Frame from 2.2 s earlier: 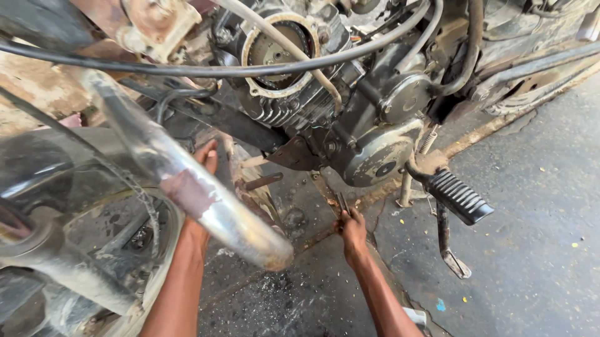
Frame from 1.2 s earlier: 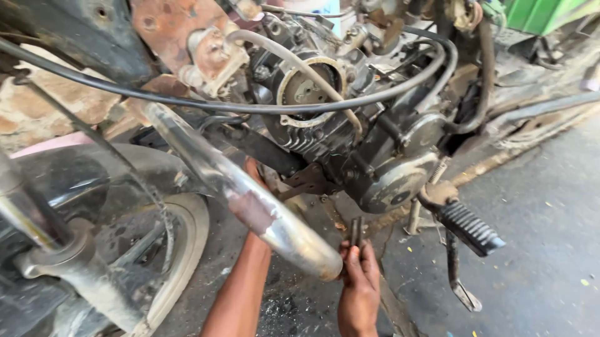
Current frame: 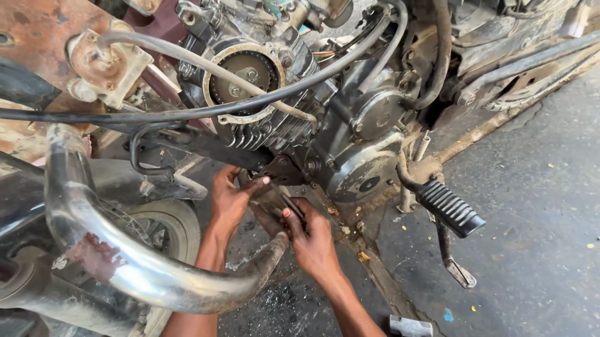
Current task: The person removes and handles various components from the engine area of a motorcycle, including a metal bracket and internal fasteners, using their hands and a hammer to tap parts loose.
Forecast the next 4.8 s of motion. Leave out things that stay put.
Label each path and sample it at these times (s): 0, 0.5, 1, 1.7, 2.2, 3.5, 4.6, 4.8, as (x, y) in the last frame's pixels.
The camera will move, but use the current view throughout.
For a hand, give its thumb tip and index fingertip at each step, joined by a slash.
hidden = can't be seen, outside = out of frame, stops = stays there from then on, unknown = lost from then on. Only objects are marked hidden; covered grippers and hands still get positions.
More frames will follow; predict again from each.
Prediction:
long dark bolt: (293, 207) (295, 193) (280, 191) (270, 187) (263, 184) (259, 179) hidden hidden
long dark bolt: (284, 204) (278, 186) hidden hidden hidden hidden hidden hidden
curved chrome crash guard: (108, 260) (107, 261) (114, 255) (189, 211) (173, 209) (189, 202) (192, 203) (163, 213)
left hand: (266, 181)/(256, 168) (265, 180)/(252, 175) (261, 182)/(249, 174) (251, 182)/(251, 167) (244, 181)/(238, 163) (244, 172)/(231, 159) (260, 181)/(231, 152) (271, 183)/(228, 149)
right hand: (286, 210)/(286, 207) (288, 198)/(284, 198) (272, 197)/(275, 191) (238, 211)/(252, 205) (252, 192)/(271, 199) (252, 180)/(267, 184) (267, 186)/(274, 191) (305, 213)/(310, 208)

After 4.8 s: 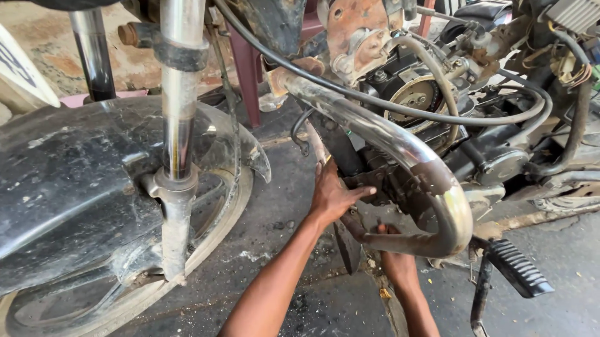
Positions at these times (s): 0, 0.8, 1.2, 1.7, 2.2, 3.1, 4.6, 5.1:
long dark bolt: hidden hidden (372, 214) (374, 210) (362, 208) (368, 208) stops
curved chrome crash guard: (431, 174) (340, 157) (294, 172) (287, 184) (297, 171) (305, 182) (297, 170) (324, 153)
left hand: (377, 193)/(342, 151) (341, 183)/(322, 151) (362, 217)/(353, 201) (354, 220)/(345, 210) (348, 212)/(343, 208) (343, 212)/(339, 215) (349, 208)/(341, 212) (364, 206)/(350, 195)
right hand: (380, 232)/(380, 230) (377, 239)/(376, 220) (380, 230)/(380, 215) (384, 224)/(377, 227) (369, 218)/(356, 232) (381, 217)/(363, 229) (383, 210)/(366, 221) (403, 291)/(413, 295)

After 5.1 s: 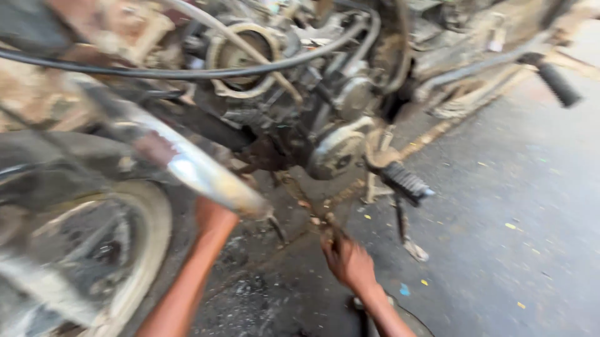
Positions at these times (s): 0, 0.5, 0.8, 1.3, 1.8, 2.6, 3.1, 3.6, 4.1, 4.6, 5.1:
small steel sledge hammer: (374, 306) (374, 306) (371, 298) (313, 258) (292, 222) (277, 210) (300, 229) (279, 198) (281, 205) (276, 207) (263, 183)
curved chrome crash guard: (161, 152) (223, 153) (192, 143) (135, 167) (152, 175) stops
left hand: (249, 183)/(234, 178) (301, 230)/(282, 188) (287, 237)/(272, 189) (212, 217)/(207, 196) (204, 200)/(202, 198) (212, 192)/(202, 189) (216, 189)/(206, 188) (216, 180)/(207, 182) (215, 181)/(206, 184) (208, 183)/(204, 181) (211, 179)/(206, 178)
right hand: (326, 240)/(339, 238) (362, 323)/(374, 309) (357, 326)/(361, 318) (295, 255)/(309, 261) (290, 223)/(286, 229) (281, 230)/(292, 215) (283, 220)/(292, 207) (279, 218)/(288, 206) (279, 215)/(281, 212) (276, 224)/(287, 210) (271, 214)/(278, 200)

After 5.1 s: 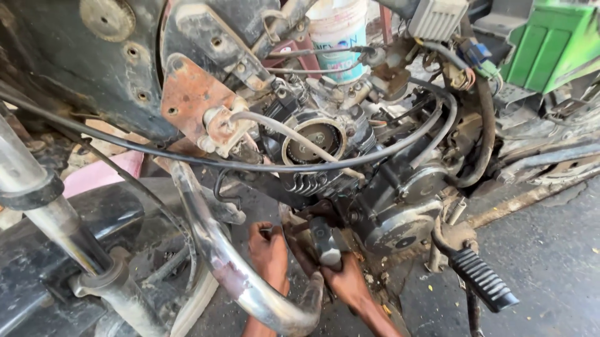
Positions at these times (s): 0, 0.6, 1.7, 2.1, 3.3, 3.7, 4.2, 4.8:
small steel sledge hammer: (325, 244) (326, 244) (348, 287) (350, 292) (346, 283) (338, 294) (345, 273) (336, 256)
right hand: (327, 268)/(337, 252) (328, 272)/(336, 258) (334, 295)/(339, 283) (335, 300)/(336, 308) (337, 272)/(337, 277) (328, 300)/(340, 289) (342, 287)/(342, 277) (331, 270)/(336, 261)

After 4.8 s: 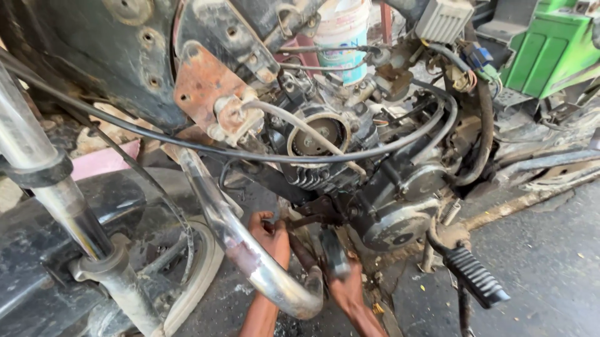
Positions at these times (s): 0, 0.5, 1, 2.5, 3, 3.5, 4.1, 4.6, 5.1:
small steel sledge hammer: (334, 253) (332, 247) (339, 265) (348, 264) (352, 284) (337, 261) (333, 258) (331, 264) (348, 303)
left hand: (279, 224)/(272, 219) (278, 228)/(268, 219) (280, 226)/(273, 219) (270, 194)/(275, 191) (263, 195)/(273, 194) (261, 195)/(275, 192) (256, 187)/(270, 183) (250, 195)/(255, 198) (316, 219)/(302, 191)
right hand: (329, 267)/(334, 258) (331, 268)/(329, 256) (324, 253)/(327, 253) (343, 272)/(341, 269) (331, 279)/(340, 274) (340, 282)/(350, 265) (332, 269)/(341, 259) (325, 273)/(331, 267) (353, 327)/(363, 301)

